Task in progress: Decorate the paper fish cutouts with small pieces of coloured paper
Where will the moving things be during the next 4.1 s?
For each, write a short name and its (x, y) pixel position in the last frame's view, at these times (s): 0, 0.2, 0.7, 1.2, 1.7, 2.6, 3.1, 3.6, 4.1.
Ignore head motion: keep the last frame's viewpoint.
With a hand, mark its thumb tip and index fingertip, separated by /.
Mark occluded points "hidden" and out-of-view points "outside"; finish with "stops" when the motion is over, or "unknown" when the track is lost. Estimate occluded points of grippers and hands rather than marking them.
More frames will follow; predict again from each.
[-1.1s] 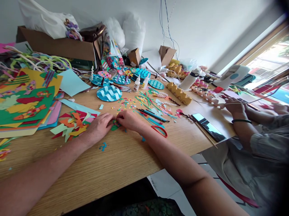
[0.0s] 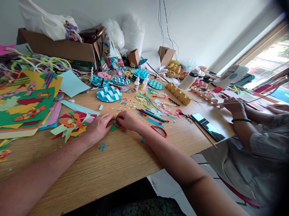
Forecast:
right hand: (119, 120)/(117, 123) (119, 119)/(117, 122) (139, 97)/(134, 98) (138, 106)/(135, 107) (137, 110)/(134, 111) (136, 102)/(134, 102) (132, 101)/(130, 100) stops

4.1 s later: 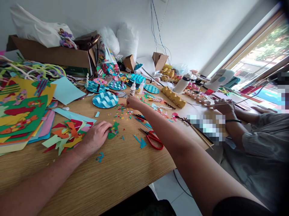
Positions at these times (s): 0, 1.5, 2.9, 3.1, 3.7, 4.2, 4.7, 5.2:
left hand: (109, 129)/(113, 129) (109, 129)/(113, 129) (109, 128)/(112, 129) (109, 128)/(112, 129) (108, 128)/(112, 129) (109, 128)/(112, 129) (108, 122)/(109, 121) (128, 113)/(124, 114)
right hand: (128, 106)/(127, 106) (127, 103)/(124, 103) (123, 103)/(123, 104) (124, 103)/(123, 103) (128, 103)/(126, 104) (124, 99)/(125, 103) (125, 106)/(124, 110) (127, 110)/(126, 114)

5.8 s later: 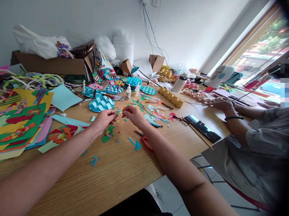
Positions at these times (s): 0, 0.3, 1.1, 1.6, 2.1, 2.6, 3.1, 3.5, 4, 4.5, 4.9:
tiny red paper piece: (122, 112) (123, 114) (122, 116) (117, 116) (122, 118) (126, 112) (124, 115) (124, 115) (124, 115) (117, 129) (116, 128)
left hand: (120, 115)/(118, 116) (123, 115)/(122, 115) (124, 115)/(121, 116) (118, 115)/(116, 116) (119, 118)/(119, 117) (121, 117)/(119, 117) (121, 116)/(120, 115) (118, 116)/(118, 114) (118, 115)/(116, 115) (107, 132)/(105, 134) (105, 136)/(103, 139)
right hand: (123, 112)/(123, 113) (126, 111)/(126, 111) (123, 116)/(122, 118) (122, 117)/(121, 119) (124, 113)/(124, 115) (127, 111)/(126, 112) (125, 112)/(125, 114) (127, 112)/(126, 113) (125, 114)/(125, 115) (120, 128)/(118, 131) (119, 128)/(117, 131)

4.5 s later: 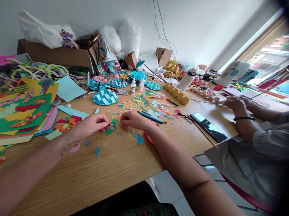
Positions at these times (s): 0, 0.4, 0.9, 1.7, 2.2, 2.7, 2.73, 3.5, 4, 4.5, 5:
tiny red paper piece: (121, 122) (120, 121) (117, 121) (111, 123) (107, 127) (108, 126) (108, 126) (114, 122) stops
left hand: (111, 124)/(109, 126) (108, 128)/(107, 131) (105, 130)/(106, 132) (107, 129)/(107, 131) (108, 128)/(108, 130) (107, 129)/(108, 130) (107, 129)/(108, 130) (106, 129)/(107, 131) (105, 131)/(107, 135) stops
right hand: (124, 122)/(121, 124) (123, 122)/(121, 124) (120, 122)/(119, 124) (113, 122)/(113, 125) (111, 127)/(110, 129) (111, 125)/(109, 127) (111, 126)/(109, 127) (115, 122)/(115, 124) stops

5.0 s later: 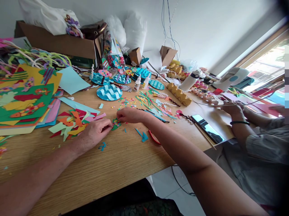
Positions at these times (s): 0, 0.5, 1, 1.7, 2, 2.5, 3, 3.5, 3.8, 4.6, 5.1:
tiny red paper piece: (118, 119) (118, 120) (118, 119) (118, 119) (119, 118) (118, 118) (117, 118) (118, 117) (112, 122) (113, 122) (120, 118)
left hand: (112, 127)/(113, 130) (112, 126)/(113, 129) (111, 127)/(113, 129) (111, 127)/(113, 130) (111, 126)/(113, 129) (111, 126)/(113, 129) (111, 126)/(113, 129) (112, 126)/(113, 128) (113, 124)/(111, 126) stops

